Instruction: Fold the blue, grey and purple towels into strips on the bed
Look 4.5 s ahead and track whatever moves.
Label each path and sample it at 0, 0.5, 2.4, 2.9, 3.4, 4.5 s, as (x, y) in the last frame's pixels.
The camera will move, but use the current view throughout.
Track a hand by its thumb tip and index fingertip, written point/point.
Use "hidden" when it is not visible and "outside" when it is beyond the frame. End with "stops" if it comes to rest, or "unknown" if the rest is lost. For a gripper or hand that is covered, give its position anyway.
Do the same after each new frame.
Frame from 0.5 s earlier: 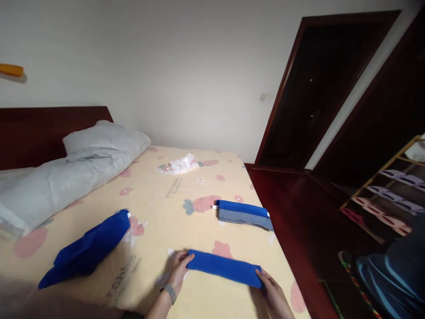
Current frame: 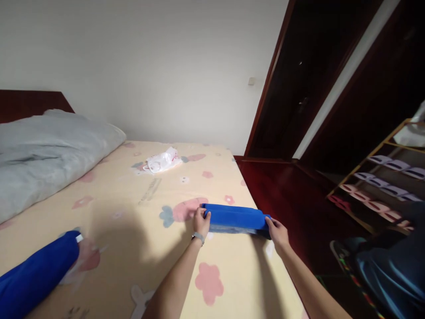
blue towel: (37, 273) (37, 273) outside outside hidden outside
left hand: (208, 211)/(206, 210) (209, 215)/(206, 212) outside unknown

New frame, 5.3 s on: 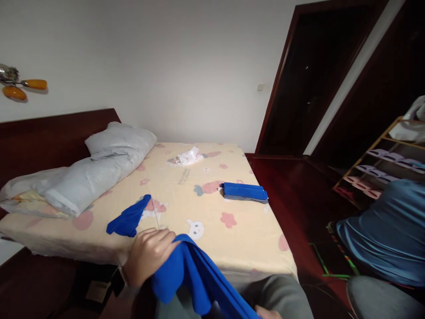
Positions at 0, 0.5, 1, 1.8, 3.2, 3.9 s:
blue towel: (201, 276) (216, 293) (223, 215) (220, 228) (219, 237) (190, 234)
left hand: (178, 237)/(172, 244) (163, 246)/(158, 251) (155, 184)/(157, 184) (163, 245)/(166, 242) (295, 265)/(302, 268) (159, 244)/(162, 248)

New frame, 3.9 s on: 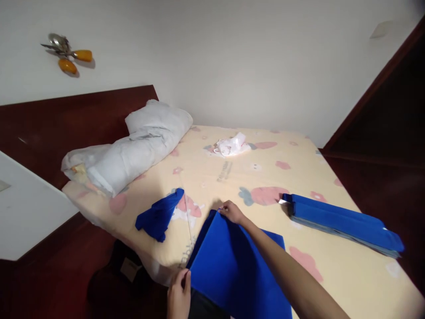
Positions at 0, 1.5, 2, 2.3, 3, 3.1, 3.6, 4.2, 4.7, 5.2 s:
blue towel: (236, 268) outside (308, 283) (306, 281) (315, 289) (315, 294) (312, 295) (313, 287) (316, 286) (309, 287)
left hand: (192, 272)/(194, 272) (286, 313)/(288, 308) (270, 212)/(270, 213) (264, 233)/(261, 231) (256, 312)/(262, 309) (255, 315)/(259, 314) outside (257, 301)/(254, 294) (259, 293)/(255, 286) (257, 296)/(254, 288)

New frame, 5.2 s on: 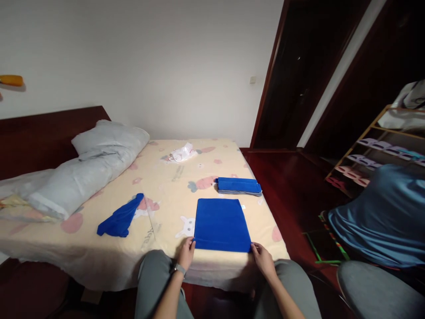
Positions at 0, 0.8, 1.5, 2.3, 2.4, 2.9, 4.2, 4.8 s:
left hand: (195, 241)/(195, 240) (193, 244)/(196, 243) (213, 260)/(218, 248) (193, 250)/(200, 245) (192, 251)/(200, 248) (194, 244)/(194, 239) (197, 246)/(201, 241) (198, 255)/(208, 244)
right hand: (252, 244)/(250, 245) (252, 247)/(250, 248) (237, 259)/(229, 246) (256, 257)/(244, 245) (258, 258)/(246, 247) (253, 246)/(250, 244) (253, 248)/(252, 245) (250, 260)/(240, 246)

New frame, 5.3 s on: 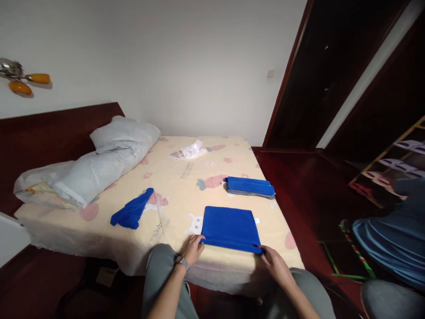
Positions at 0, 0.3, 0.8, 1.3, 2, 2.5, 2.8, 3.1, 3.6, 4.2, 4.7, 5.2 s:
blue towel: (230, 229) (230, 230) (229, 229) (229, 233) (229, 230) (230, 238) (230, 237) (230, 233) (228, 235) (229, 234) (228, 230) (230, 224)
left hand: (201, 244)/(207, 240) (202, 239)/(203, 233) (203, 240)/(202, 233) (200, 240)/(201, 236) (210, 249)/(218, 237) (200, 248)/(206, 243) (201, 249)/(205, 240) (203, 237)/(202, 233) (201, 235)/(202, 233) (202, 237)/(208, 234) (201, 232)/(205, 227) (204, 217)/(205, 219)
right hand: (262, 255)/(257, 247) (261, 250)/(259, 245) (261, 249)/(259, 246) (262, 249)/(260, 248) (256, 258)/(248, 244) (261, 257)/(255, 247) (260, 255)/(256, 248) (259, 245)/(257, 244) (259, 244)/(256, 244) (256, 247)/(255, 242) (257, 244)/(253, 236) (255, 226)/(255, 226)

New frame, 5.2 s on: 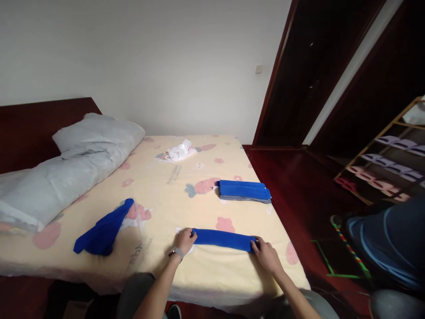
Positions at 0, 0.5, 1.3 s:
blue towel: (224, 239) (223, 236) (236, 217)
left hand: (194, 232)/(194, 234) (200, 240)/(210, 230) (206, 213)/(216, 211)
right hand: (252, 240)/(252, 238) (243, 248)/(238, 233) (267, 224)/(254, 215)

